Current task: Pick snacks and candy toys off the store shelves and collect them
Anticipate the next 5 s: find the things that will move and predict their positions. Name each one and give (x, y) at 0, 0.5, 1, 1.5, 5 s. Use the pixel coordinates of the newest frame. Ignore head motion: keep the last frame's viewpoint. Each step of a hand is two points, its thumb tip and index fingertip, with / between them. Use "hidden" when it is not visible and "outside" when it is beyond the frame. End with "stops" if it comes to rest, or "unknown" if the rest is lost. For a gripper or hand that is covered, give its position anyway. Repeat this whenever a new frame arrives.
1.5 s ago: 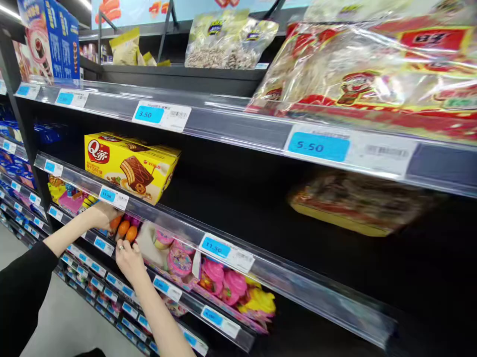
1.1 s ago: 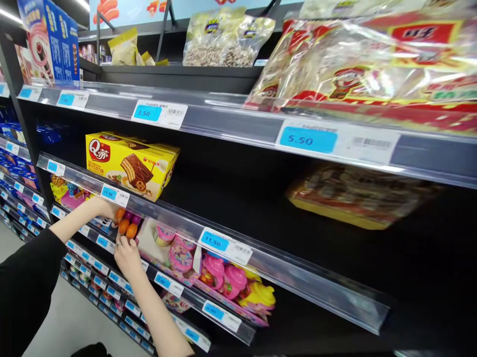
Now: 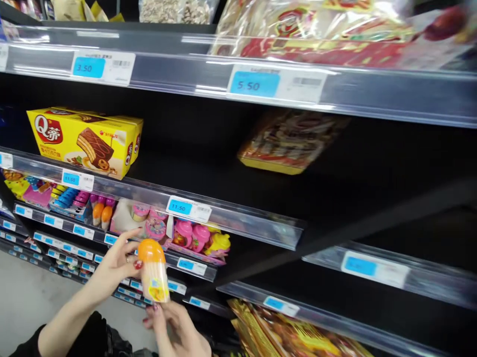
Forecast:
orange-capped candy bottle: (154, 271) (147, 280) (161, 311) (191, 318) hidden
left hand: (144, 266)/(146, 233) (139, 252)/(170, 270) (168, 287)/(178, 297) (219, 328)/(199, 283) (89, 216)/(102, 202)
right hand: (155, 301)/(151, 304) (145, 313)/(138, 315) (189, 320)/(186, 301) (206, 349)/(213, 342) unknown

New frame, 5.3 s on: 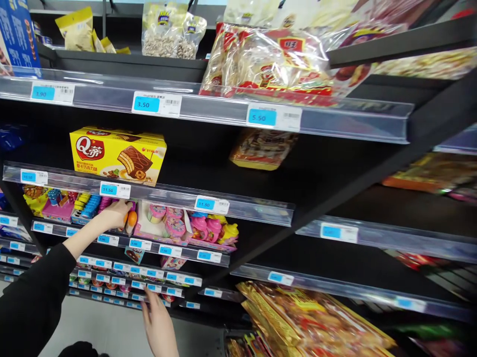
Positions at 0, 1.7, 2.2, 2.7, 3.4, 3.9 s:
orange-capped candy bottle: (123, 218) (117, 288) (133, 276) (139, 289) (150, 298) outside
left hand: (119, 227)/(131, 211) (100, 286)/(131, 249) (138, 268)/(134, 247) (133, 263)/(141, 244) (146, 273)/(152, 253) outside/(217, 347)

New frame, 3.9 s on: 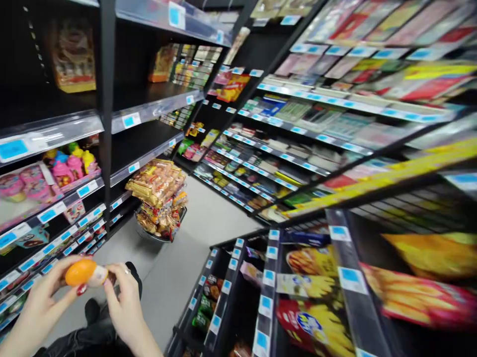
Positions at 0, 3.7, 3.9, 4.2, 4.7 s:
left hand: (80, 284)/(81, 260) outside outside outside outside

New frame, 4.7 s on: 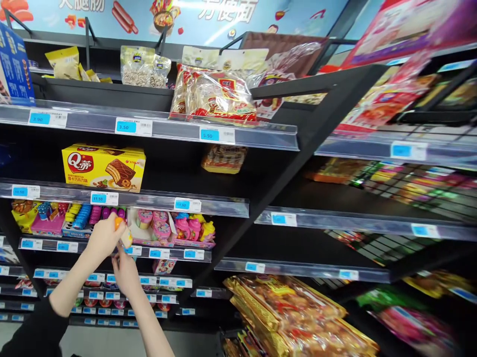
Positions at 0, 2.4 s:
orange-capped candy bottle: (123, 232) (142, 321)
left hand: (123, 219)/(120, 223) (161, 288)/(159, 304)
right hand: (117, 256)/(114, 250) (156, 326)/(151, 311)

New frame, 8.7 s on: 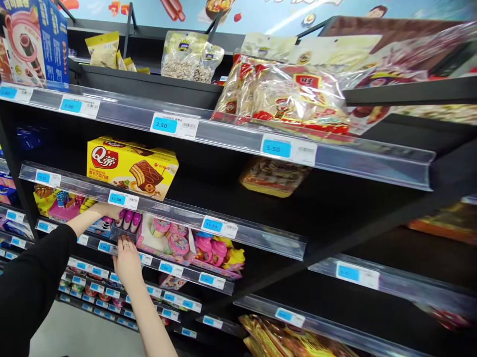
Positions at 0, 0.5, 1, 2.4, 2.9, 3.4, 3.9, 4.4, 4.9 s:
purple-capped candy bottle: (120, 217) (120, 217) (106, 220) (149, 307) (151, 310) (150, 307) (153, 300) (150, 300) (139, 308)
right hand: (114, 255)/(119, 235) (115, 249)/(115, 230) (117, 254)/(117, 242) (116, 326)/(94, 344) unknown

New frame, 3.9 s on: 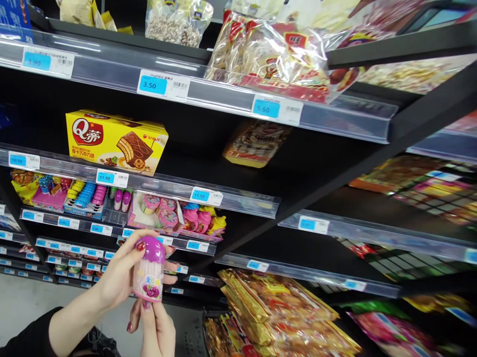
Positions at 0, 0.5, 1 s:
purple-capped candy bottle: (149, 269) (145, 269) (136, 278)
left hand: (148, 247)/(153, 236) (140, 247)/(149, 233) (126, 248)/(137, 237)
right hand: (144, 297)/(130, 319) (147, 300)/(134, 322) (138, 310)/(130, 340)

